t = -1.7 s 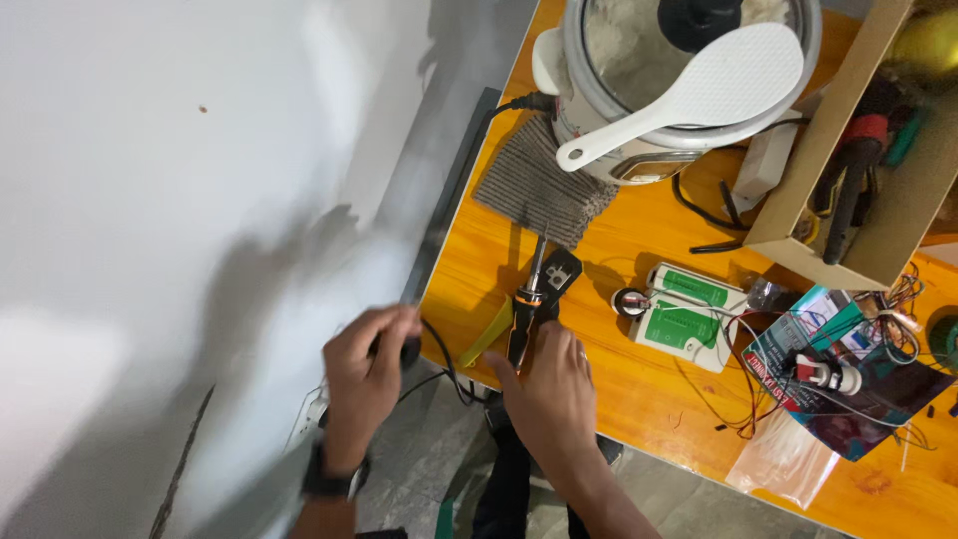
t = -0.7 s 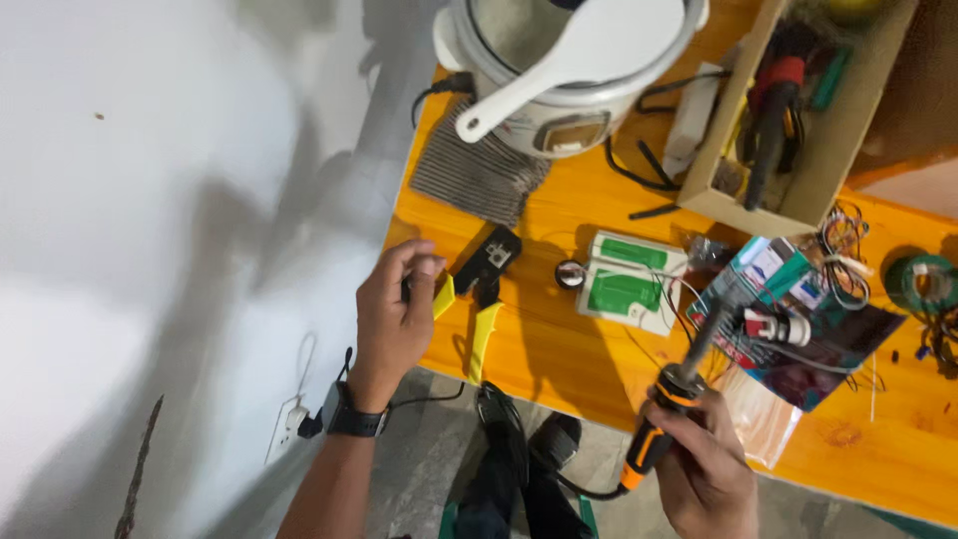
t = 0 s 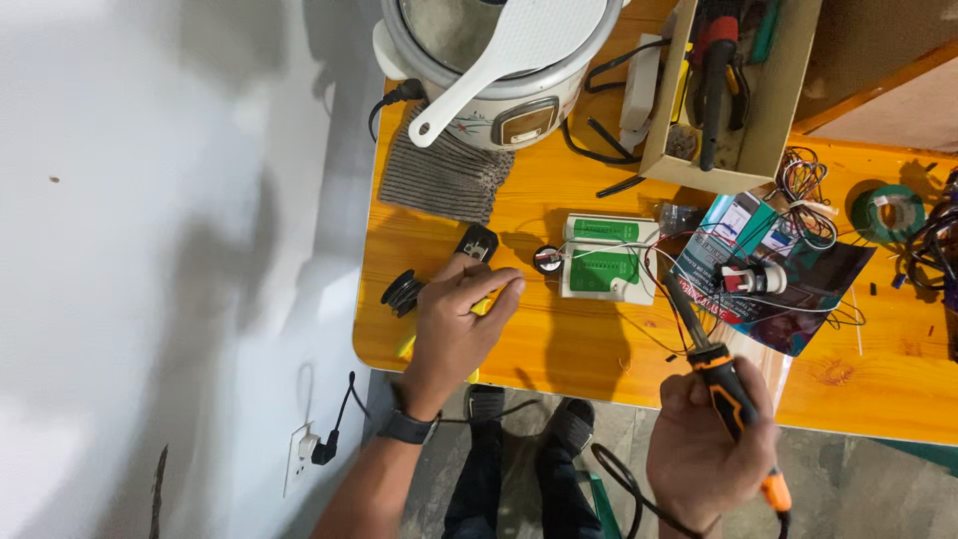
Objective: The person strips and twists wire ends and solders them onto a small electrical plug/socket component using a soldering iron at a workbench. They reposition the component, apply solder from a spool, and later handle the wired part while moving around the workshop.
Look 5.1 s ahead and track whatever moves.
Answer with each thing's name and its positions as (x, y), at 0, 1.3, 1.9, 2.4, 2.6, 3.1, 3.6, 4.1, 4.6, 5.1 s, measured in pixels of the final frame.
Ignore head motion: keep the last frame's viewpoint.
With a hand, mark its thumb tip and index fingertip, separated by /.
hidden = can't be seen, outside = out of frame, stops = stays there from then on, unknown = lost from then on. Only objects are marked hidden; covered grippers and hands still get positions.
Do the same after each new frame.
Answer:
black and orange soldering iron: (721, 382) (654, 347) (653, 345) (653, 343) (653, 345) (652, 347) (648, 350) stops
left hand: (518, 285)/(516, 270) (521, 273)/(518, 262) (520, 270)/(515, 260) (520, 269)/(517, 260) (522, 270)/(517, 260) (523, 270)/(518, 260) (525, 271)/(520, 261) stops
right hand: (775, 434)/(733, 386) (674, 364)/(666, 341) (679, 361)/(668, 342) (677, 363)/(668, 340) (677, 363)/(665, 339) (674, 364)/(666, 340) (659, 368)/(664, 344) (653, 370)/(660, 346) (651, 370)/(658, 344) (658, 374)/(664, 344)

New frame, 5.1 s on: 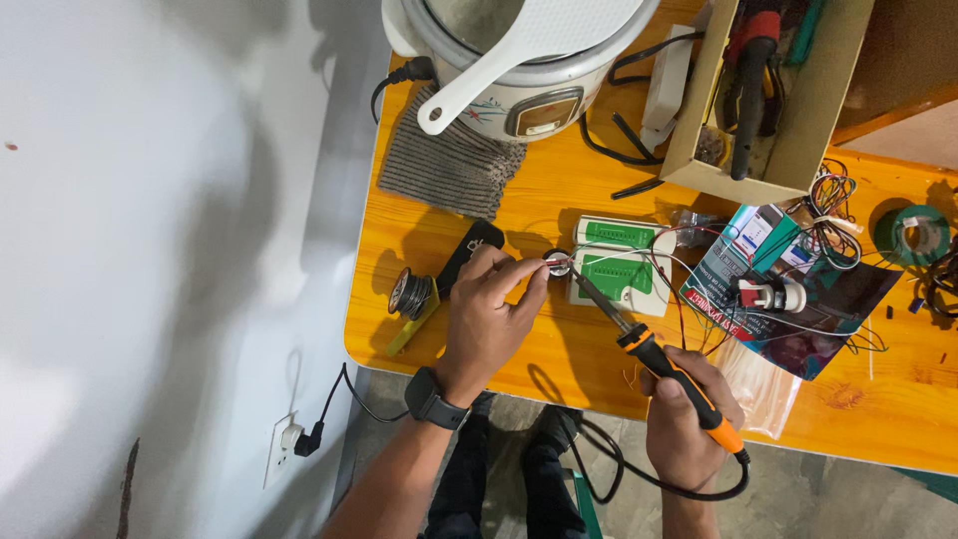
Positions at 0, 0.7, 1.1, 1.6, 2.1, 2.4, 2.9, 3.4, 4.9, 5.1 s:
black and orange soldering iron: (654, 361) (622, 371) (622, 368) (621, 369) (623, 367) (619, 368) (634, 373) (614, 372) stops
right hand: (669, 386)/(674, 354) (620, 412)/(643, 380) (624, 410)/(640, 375) (620, 409)/(637, 374) (623, 409)/(642, 370) (620, 409)/(635, 377) (627, 416)/(643, 385) (613, 415)/(623, 386) stops

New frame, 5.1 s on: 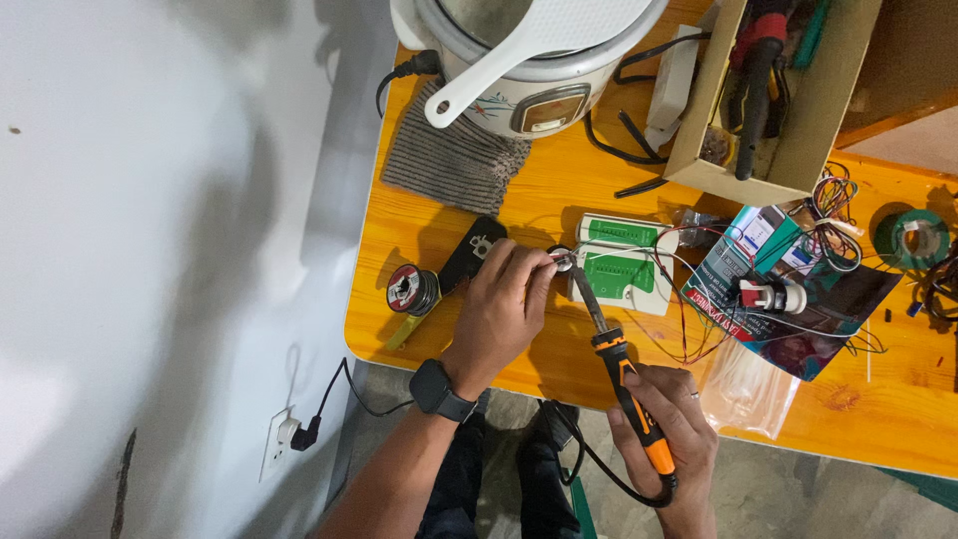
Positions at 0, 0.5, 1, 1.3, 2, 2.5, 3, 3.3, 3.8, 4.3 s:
black and orange soldering iron: (618, 365) (615, 367) (612, 367) (634, 372) (642, 385) (632, 377) (623, 372) stops
left hand: (551, 269)/(545, 260) (550, 269)/(545, 260) (548, 270)/(542, 261) (543, 271)/(540, 258) (542, 288)/(548, 263) (563, 285)/(554, 273) stops
right hand: (618, 409)/(630, 377) (612, 409)/(622, 378) (610, 410)/(618, 380) (624, 414)/(642, 383) (636, 430)/(671, 400) (625, 420)/(656, 388) (619, 416)/(647, 384) stops

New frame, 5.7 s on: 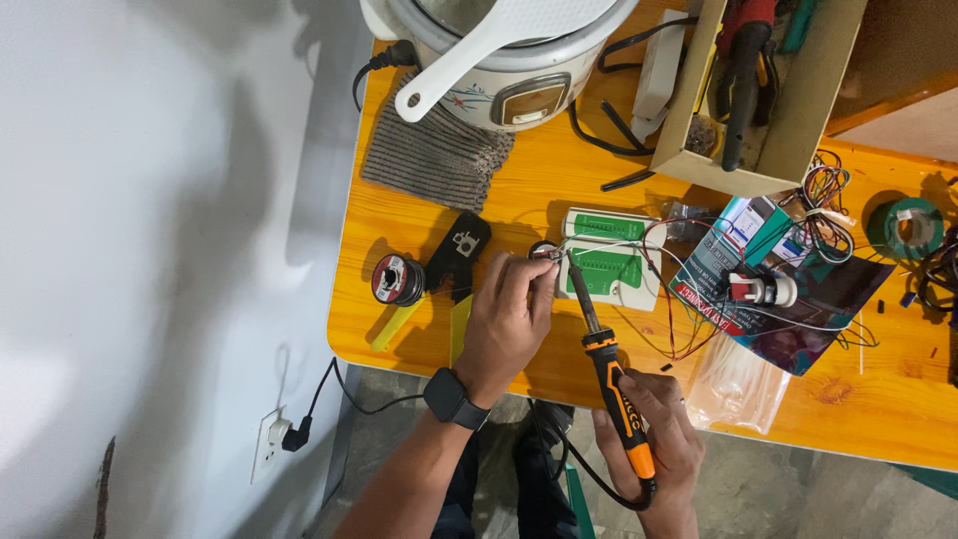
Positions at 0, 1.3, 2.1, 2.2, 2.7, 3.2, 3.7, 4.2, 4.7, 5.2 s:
black and orange soldering iron: (608, 367) (610, 371) (599, 371) (599, 371) (598, 371) (595, 371) (594, 371) (649, 378) (684, 369) (702, 367)
round push-button switch with wires: (543, 253) (543, 253) (543, 253) (543, 253) (543, 253) (543, 253) (543, 253) (543, 253) (543, 253) (570, 269)
left hand: (554, 273)/(546, 263) (538, 271)/(530, 262) (541, 268)/(532, 258) (541, 269)/(532, 256) (541, 266)/(533, 256) (543, 266)/(536, 255) (543, 267)/(536, 255) (547, 277)/(540, 266) (530, 267)/(519, 244) (566, 285)/(567, 265)
right hand: (602, 408)/(623, 377) (606, 416)/(637, 383) (595, 412)/(617, 382) (594, 413)/(616, 383) (594, 412)/(615, 382) (591, 413)/(611, 383) (591, 414)/(611, 384) (634, 419)/(672, 394) (646, 423)/(689, 398) (654, 405)/(687, 409)

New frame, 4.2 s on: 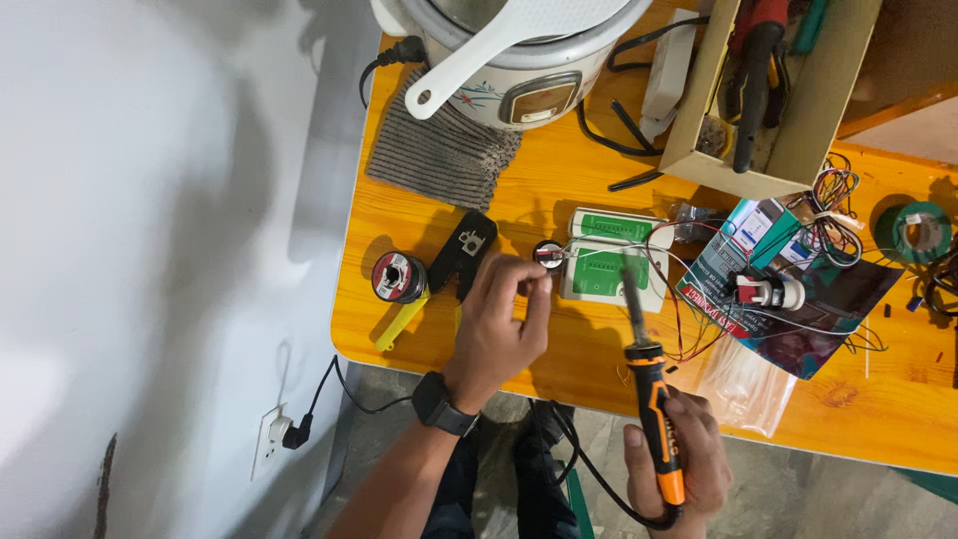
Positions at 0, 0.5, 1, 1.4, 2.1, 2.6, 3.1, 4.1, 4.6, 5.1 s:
black and orange soldering iron: (650, 382) (685, 373) (702, 371) (698, 284) (718, 289) (691, 294) (689, 308) (890, 347) (954, 416) (928, 413)
round push-button switch with wires: (548, 255) (548, 255) (570, 273) (592, 336) (598, 366) (601, 373) (597, 372) (530, 271) (522, 190) (570, 179)
left hand: (547, 281)/(541, 270) (531, 271)/(520, 248) (566, 289)/(568, 269) (572, 355)/(589, 328) (582, 379)/(596, 347) (575, 378)/(596, 354) (582, 376)/(589, 351) (511, 275)/(521, 249) (515, 198)/(516, 175) (749, 260)/(762, 241)
right hand: (635, 423)/(673, 398) (646, 427)/(689, 401) (654, 409)/(688, 413) (650, 357)/(692, 349) (660, 369)/(718, 359) (650, 375)/(691, 365) (649, 385)/(691, 376) (784, 416)/(858, 418) (834, 448)/(869, 451) (846, 483)/(854, 450)

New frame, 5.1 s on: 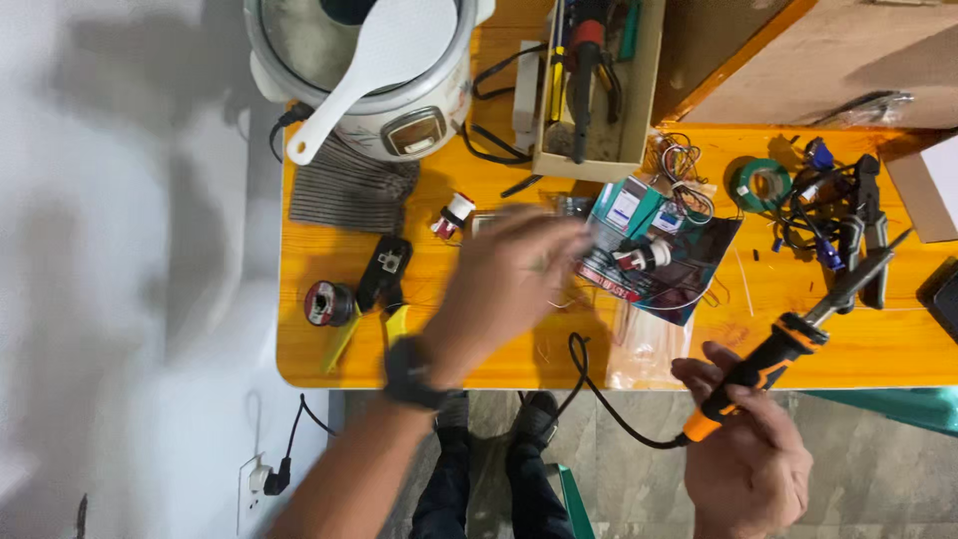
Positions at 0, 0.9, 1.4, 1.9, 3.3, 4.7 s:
black and orange soldering iron: (781, 346) (672, 313) (602, 309) (609, 291) (581, 376) (483, 364)
round push-button switch with wires: (642, 256) (476, 260) (450, 256) (447, 262) (440, 256) (440, 256)
left hand: (581, 251)/(589, 234) (481, 283)/(477, 232) (458, 276)/(445, 244) (466, 286)/(452, 232) (426, 294)/(419, 290) (422, 283)/(417, 272)
right hand: (738, 422)/(736, 392) (623, 387)/(632, 370) (567, 378)/(572, 355) (535, 352)/(588, 331) (600, 388)/(608, 366) (476, 409)/(501, 375)

